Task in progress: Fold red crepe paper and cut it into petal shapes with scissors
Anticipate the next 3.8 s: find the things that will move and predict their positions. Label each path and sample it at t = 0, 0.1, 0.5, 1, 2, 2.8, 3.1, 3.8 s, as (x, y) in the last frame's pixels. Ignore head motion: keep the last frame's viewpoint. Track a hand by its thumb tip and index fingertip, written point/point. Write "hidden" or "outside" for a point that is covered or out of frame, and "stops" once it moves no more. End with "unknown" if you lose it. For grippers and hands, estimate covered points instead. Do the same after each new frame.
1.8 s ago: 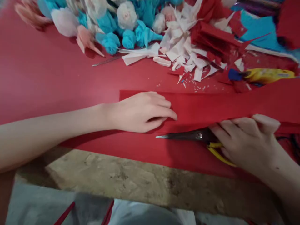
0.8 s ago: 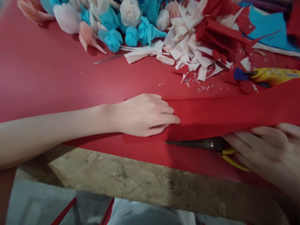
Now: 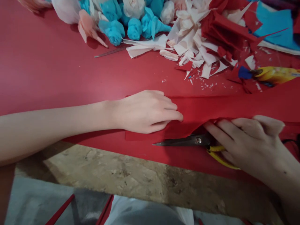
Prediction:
red crepe paper strip: (213, 109) (213, 109) (212, 115) (211, 109) (209, 111) (206, 109) stops
right hand: (220, 131)/(202, 126) (219, 133)/(203, 126) (226, 138)/(208, 135) (210, 140)/(200, 128) (204, 141)/(198, 135) (192, 134)/(181, 125) (196, 137)/(181, 131) (195, 140)/(180, 134)

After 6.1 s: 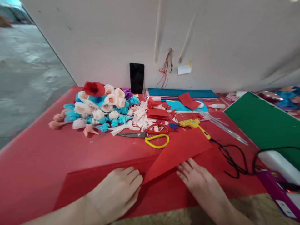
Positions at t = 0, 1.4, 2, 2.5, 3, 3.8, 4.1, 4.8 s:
red crepe paper strip: (166, 159) (167, 176) (136, 176) (128, 185) (156, 171) (154, 186) stops
left hand: (134, 183)/(137, 190) (153, 210)/(165, 181) (162, 188)/(167, 178) unknown
right hand: (189, 160)/(181, 154) (211, 162)/(208, 160) (176, 183)/(165, 168) (178, 186)/(164, 169) (181, 189)/(167, 170) (181, 197)/(164, 185) (174, 188)/(163, 173) (170, 191)/(163, 170)

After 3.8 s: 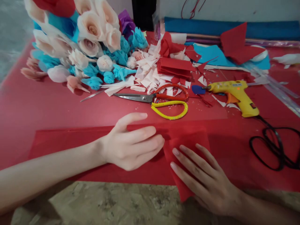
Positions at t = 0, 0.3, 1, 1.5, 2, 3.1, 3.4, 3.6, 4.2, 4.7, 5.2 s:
red crepe paper strip: (157, 166) (156, 164) (158, 163) (159, 164) (165, 162) (171, 159) (168, 158) stops
left hand: (156, 142)/(158, 144) (160, 146)/(162, 144) (160, 156)/(164, 150) (159, 157)/(165, 150) (158, 154)/(169, 149) (161, 153)/(170, 149) (160, 152)/(169, 148) stops
right hand: (190, 181)/(170, 165) (182, 167)/(171, 149) (177, 168)/(171, 145) (176, 170)/(171, 146) (192, 169)/(188, 139) (226, 137)/(218, 126) (211, 136)/(205, 136) (210, 135)/(206, 136) (208, 150)/(204, 137) (210, 165)/(205, 138) (208, 150)/(205, 138)

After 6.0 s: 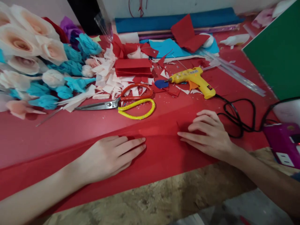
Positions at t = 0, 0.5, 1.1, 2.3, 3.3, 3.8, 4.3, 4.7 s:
red crepe paper strip: (143, 159) (143, 160) (142, 161) (120, 158) hidden hidden hidden hidden
left hand: (131, 154)/(143, 146) (130, 153)/(142, 146) (131, 153)/(143, 147) (121, 138)/(129, 120) unknown
right hand: (183, 136)/(180, 137) (181, 140)/(178, 130) (179, 140)/(173, 116) (187, 122)/(181, 123) unknown

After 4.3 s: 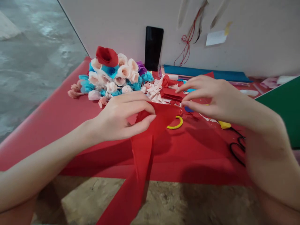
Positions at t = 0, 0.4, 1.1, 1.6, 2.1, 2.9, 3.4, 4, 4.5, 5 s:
red crepe paper strip: (141, 166) (139, 164) (144, 163) (145, 159) (140, 159) (159, 146) (166, 134) (166, 148) (155, 153) (153, 159)
left hand: (150, 116)/(152, 119) (144, 108)/(148, 113) (132, 93)/(131, 101) (163, 122)/(166, 117) (159, 112)/(162, 109) (155, 104)/(162, 101) (153, 107)/(160, 105) (156, 105)/(167, 109) (147, 113)/(163, 116) (151, 121)/(165, 122)
right hand: (187, 106)/(186, 114) (169, 114)/(170, 121) (176, 111)/(179, 120) (182, 99)/(181, 105) (178, 98)/(170, 98) (176, 107)/(175, 99) (182, 108)/(181, 101) (187, 109)/(180, 109) (185, 116)/(178, 121) (174, 119)/(170, 126)

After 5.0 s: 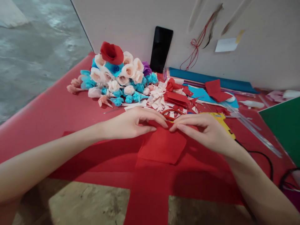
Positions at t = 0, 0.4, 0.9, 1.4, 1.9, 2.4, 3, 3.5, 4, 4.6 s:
red crepe paper strip: (152, 172) (146, 170) (146, 153) (164, 163) (153, 161) (151, 162) (145, 159) (147, 160) (148, 160) (169, 169)
left hand: (153, 127)/(168, 130) (149, 125)/(166, 127) (150, 106)/(156, 104) (163, 152)/(168, 127) (145, 138)/(156, 130) (164, 172)/(178, 162) (164, 177)/(176, 161) (164, 176)/(176, 162) (164, 177)/(175, 163) (183, 156)/(199, 161)
right hand: (178, 127)/(173, 134) (187, 125)/(181, 130) (200, 116)/(189, 117) (235, 170)/(226, 157) (219, 171)/(203, 160) (198, 169)/(187, 151) (180, 168)/(174, 150) (189, 168)/(189, 144) (200, 162)/(195, 143) (214, 146)/(207, 145)

